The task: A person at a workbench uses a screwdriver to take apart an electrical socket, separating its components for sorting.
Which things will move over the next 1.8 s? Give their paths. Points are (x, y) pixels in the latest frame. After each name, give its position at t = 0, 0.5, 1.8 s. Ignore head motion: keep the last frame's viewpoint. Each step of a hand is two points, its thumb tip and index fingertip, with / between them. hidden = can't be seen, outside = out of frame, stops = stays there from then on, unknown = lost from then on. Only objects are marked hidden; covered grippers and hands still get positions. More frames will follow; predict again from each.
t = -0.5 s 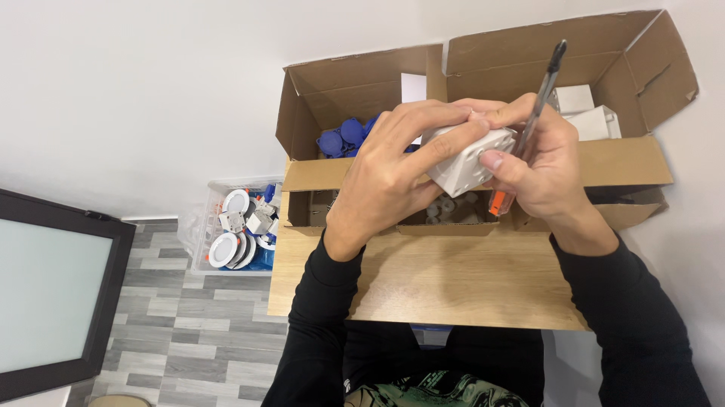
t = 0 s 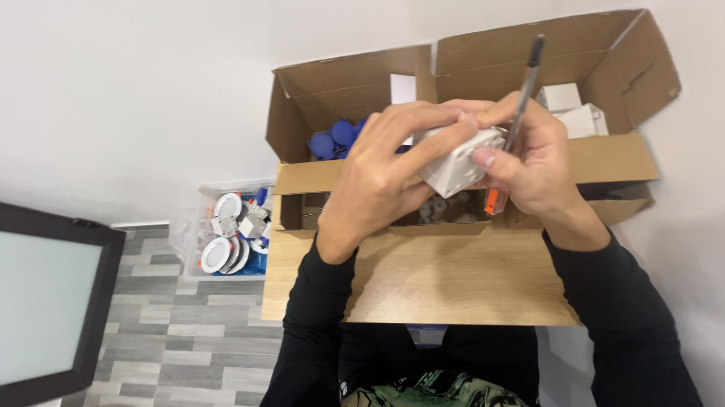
white electrical socket box: (460, 157) (515, 81) (532, 94)
orange-handled screwdriver: (513, 131) (631, 62) (581, 114)
left hand: (448, 152)/(471, 125) (450, 137)/(431, 97) (444, 141)/(430, 129)
right hand: (477, 150)/(478, 126) (517, 104)/(538, 57) (515, 117)/(535, 91)

